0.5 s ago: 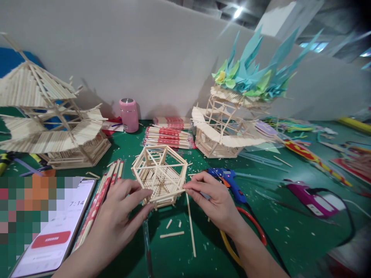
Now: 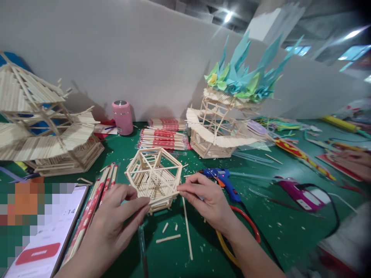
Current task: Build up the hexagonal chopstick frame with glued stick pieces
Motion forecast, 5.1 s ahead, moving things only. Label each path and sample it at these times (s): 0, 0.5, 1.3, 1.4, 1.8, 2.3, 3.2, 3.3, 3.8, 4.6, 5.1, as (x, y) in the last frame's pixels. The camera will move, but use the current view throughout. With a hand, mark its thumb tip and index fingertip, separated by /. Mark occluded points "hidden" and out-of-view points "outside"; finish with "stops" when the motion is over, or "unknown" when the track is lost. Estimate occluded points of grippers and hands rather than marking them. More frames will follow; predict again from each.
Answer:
left hand: (146, 205)/(152, 202) (145, 206)/(150, 205) (146, 209)/(151, 205) (146, 208)/(149, 204) (141, 205)/(147, 200) (146, 205)/(151, 201) (146, 206)/(151, 204) (147, 206)/(152, 203) (149, 203)/(150, 209) (147, 206)/(152, 205) (146, 206)/(152, 203)

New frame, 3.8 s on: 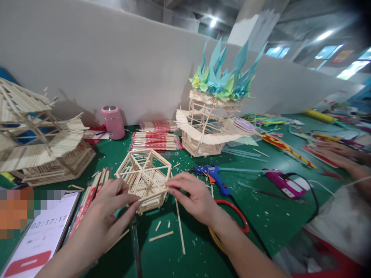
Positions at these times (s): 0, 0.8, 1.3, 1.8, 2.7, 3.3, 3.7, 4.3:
left hand: (137, 201)/(139, 207) (136, 205)/(141, 203) (135, 204)/(142, 201) (135, 205)/(141, 201) (145, 196)/(147, 203) (136, 201)/(141, 200) (136, 201)/(140, 203) (138, 200)/(141, 203)

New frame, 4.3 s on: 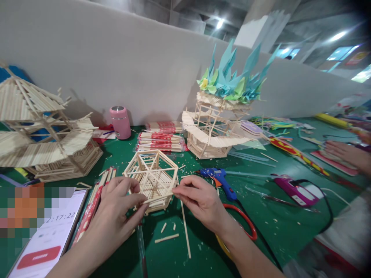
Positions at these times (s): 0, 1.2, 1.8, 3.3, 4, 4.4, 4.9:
chopstick piece: (159, 197) (159, 197) (160, 197) (159, 199) (169, 195) (180, 191) (178, 192)
scissors with red and yellow handles: (234, 221) (234, 221) (234, 221) (234, 221) (234, 221) (234, 221) (220, 217)
left hand: (146, 201)/(149, 204) (144, 201)/(148, 205) (145, 201)/(148, 204) (145, 202)/(149, 203) (162, 196)/(165, 200) stops
right hand: (179, 193)/(171, 192) (178, 193)/(171, 192) (179, 194)/(172, 192) (178, 193)/(171, 192) (177, 194)/(170, 193) (197, 189)/(192, 184) (233, 219)/(229, 213)

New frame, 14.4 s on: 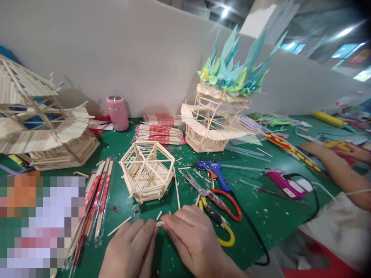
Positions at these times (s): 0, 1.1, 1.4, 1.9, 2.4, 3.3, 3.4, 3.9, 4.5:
chopstick piece: (160, 224) (153, 221) (148, 218) (145, 203) (143, 191) (153, 187) (153, 187) (150, 188) (148, 188)
left hand: (152, 238)/(159, 231) (155, 224)/(161, 223) (153, 218)/(160, 220) (131, 210)/(132, 207) (133, 194)/(136, 182) (140, 190)/(145, 189) stops
right hand: (167, 225)/(165, 230) (170, 212)/(163, 215) (164, 210)/(157, 207) (155, 185)/(152, 191) (154, 186)/(153, 191) (167, 189)/(163, 176) (166, 189)/(162, 177) (159, 185)/(157, 186) (159, 184)/(157, 187)

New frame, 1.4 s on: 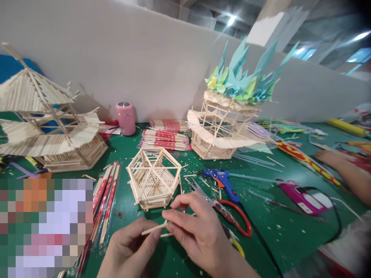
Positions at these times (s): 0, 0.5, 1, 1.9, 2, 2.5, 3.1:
chopstick piece: (155, 229) (152, 212) (149, 198) (159, 195) (160, 195) (156, 196) (154, 196)
left hand: (160, 229)/(166, 231) (137, 219)/(138, 215) (140, 202)/(143, 190) (146, 198)/(151, 197) stops
right hand: (171, 221)/(164, 218) (162, 194)/(159, 200) (161, 194)/(159, 200) (173, 198)/(170, 184) (172, 198)/(169, 185) (166, 194)/(163, 194) (166, 192)/(163, 195)

